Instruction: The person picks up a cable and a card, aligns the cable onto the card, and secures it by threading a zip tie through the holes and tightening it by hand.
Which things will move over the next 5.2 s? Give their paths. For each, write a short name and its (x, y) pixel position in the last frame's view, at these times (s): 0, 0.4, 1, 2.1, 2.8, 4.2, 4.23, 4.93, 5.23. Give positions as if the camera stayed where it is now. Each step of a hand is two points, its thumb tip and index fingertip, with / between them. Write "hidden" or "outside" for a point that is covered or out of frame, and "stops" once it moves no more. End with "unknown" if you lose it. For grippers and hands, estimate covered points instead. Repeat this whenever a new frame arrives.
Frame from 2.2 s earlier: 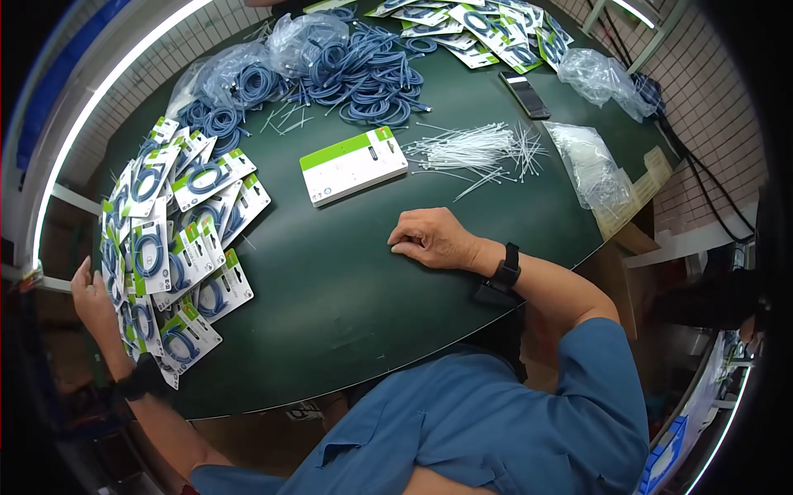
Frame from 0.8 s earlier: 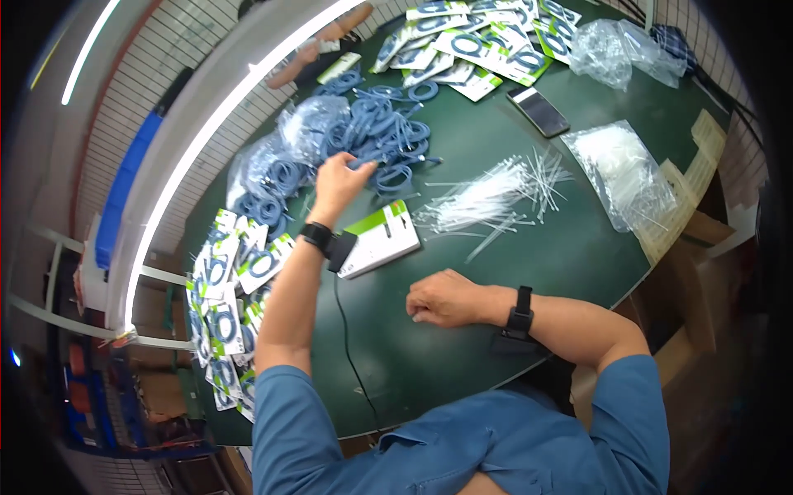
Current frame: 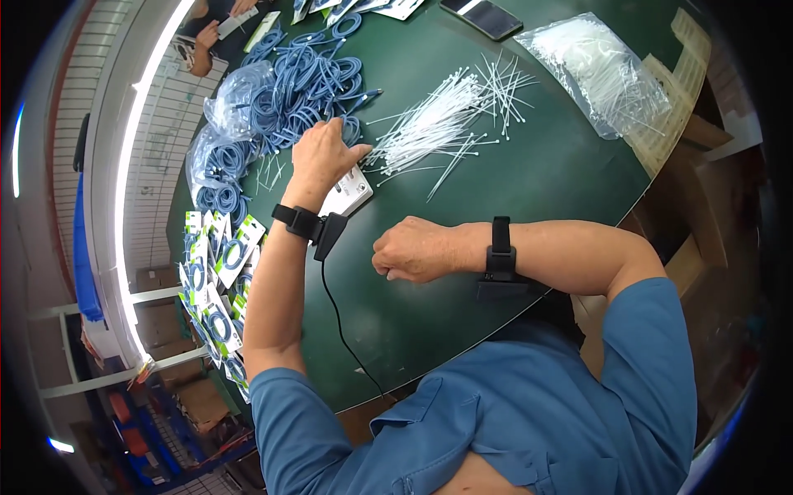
coiled blue cable: (347, 129) (312, 117) (326, 252) (354, 262) (337, 245) (349, 229) stops
left hand: (358, 139)/(340, 127) (305, 99)/(300, 103) (283, 231)/(298, 221) (332, 239)/(337, 239) (313, 244)/(306, 229) (304, 219)/(326, 201) (307, 221)/(328, 203) (326, 227)/(329, 209) (313, 225)/(320, 207)

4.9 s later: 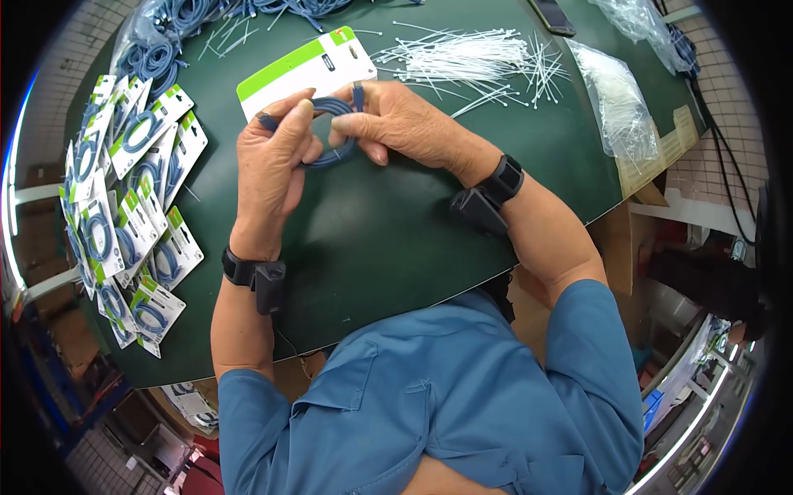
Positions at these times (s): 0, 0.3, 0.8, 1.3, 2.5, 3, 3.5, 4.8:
coiled blue cable: (322, 131) (320, 128) (330, 128) (323, 145) (322, 142) (323, 161) (317, 162) (333, 93)
left hand: (308, 110)/(314, 91) (288, 101)/(301, 85) (297, 99)/(318, 86) (297, 110)/(317, 96) (323, 140)/(317, 99) (317, 156)/(311, 132) (311, 159)/(302, 137) (362, 134)/(361, 114)
right hand: (334, 121)/(339, 145) (341, 106)/(334, 129) (352, 93)/(344, 119) (342, 112)/(337, 144) (340, 153)/(355, 172) (337, 168)/(354, 179) (330, 177)/(344, 185) (355, 91)/(349, 100)

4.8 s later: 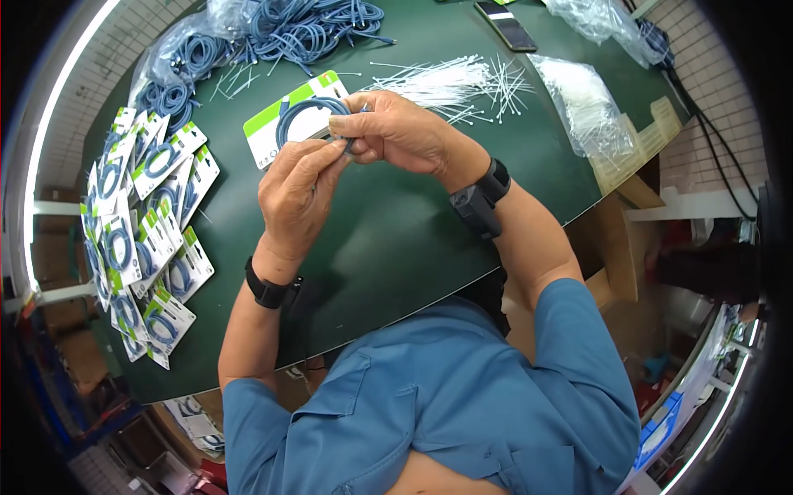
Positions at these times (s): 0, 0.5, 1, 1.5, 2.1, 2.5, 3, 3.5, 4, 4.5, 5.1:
coiled blue cable: (315, 126) (289, 147) (328, 180) (332, 154) (371, 101) (376, 91) (327, 131) (324, 130) (321, 172) (322, 156) (316, 175)
green and white packaging card: (299, 120) (299, 120) (299, 120) (299, 120) (311, 112) (299, 109) (336, 192) (316, 201) (322, 211) (326, 171) (322, 189)
left hand: (341, 158)/(336, 140) (325, 186)/(324, 177) (332, 236)/(343, 225) (332, 200)/(342, 190) (304, 148)/(290, 100) (287, 131)/(281, 100) (315, 204)/(320, 192) (340, 233)/(330, 215) (309, 211)/(329, 203) (329, 193)/(332, 170) (319, 185)/(323, 179)
right hand: (330, 123)/(329, 131) (335, 179)/(312, 142) (373, 221)/(355, 209) (360, 197)/(351, 184) (384, 136)/(384, 121) (387, 121)/(385, 106) (353, 158)/(345, 148) (333, 156)/(334, 144) (342, 205)/(334, 194) (351, 167)/(342, 164) (336, 202)/(326, 190)

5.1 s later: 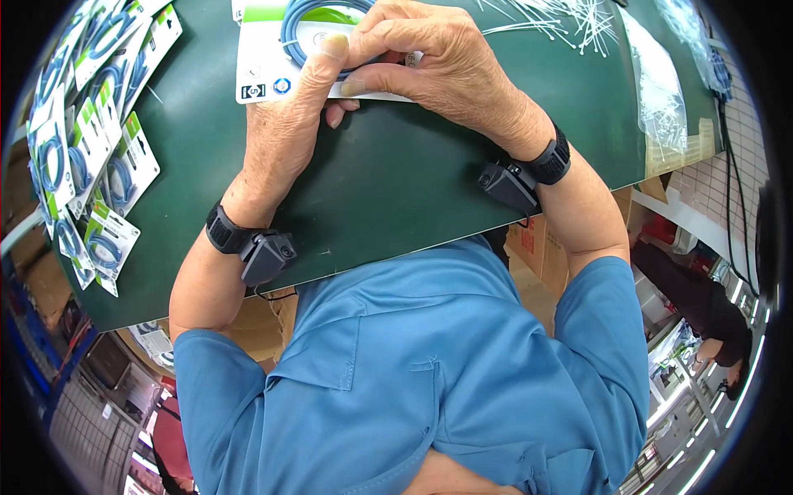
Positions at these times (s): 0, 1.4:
left hand: (334, 44)/(338, 40) (317, 42)/(323, 50)
right hand: (356, 75)/(345, 54) (365, 92)/(342, 64)

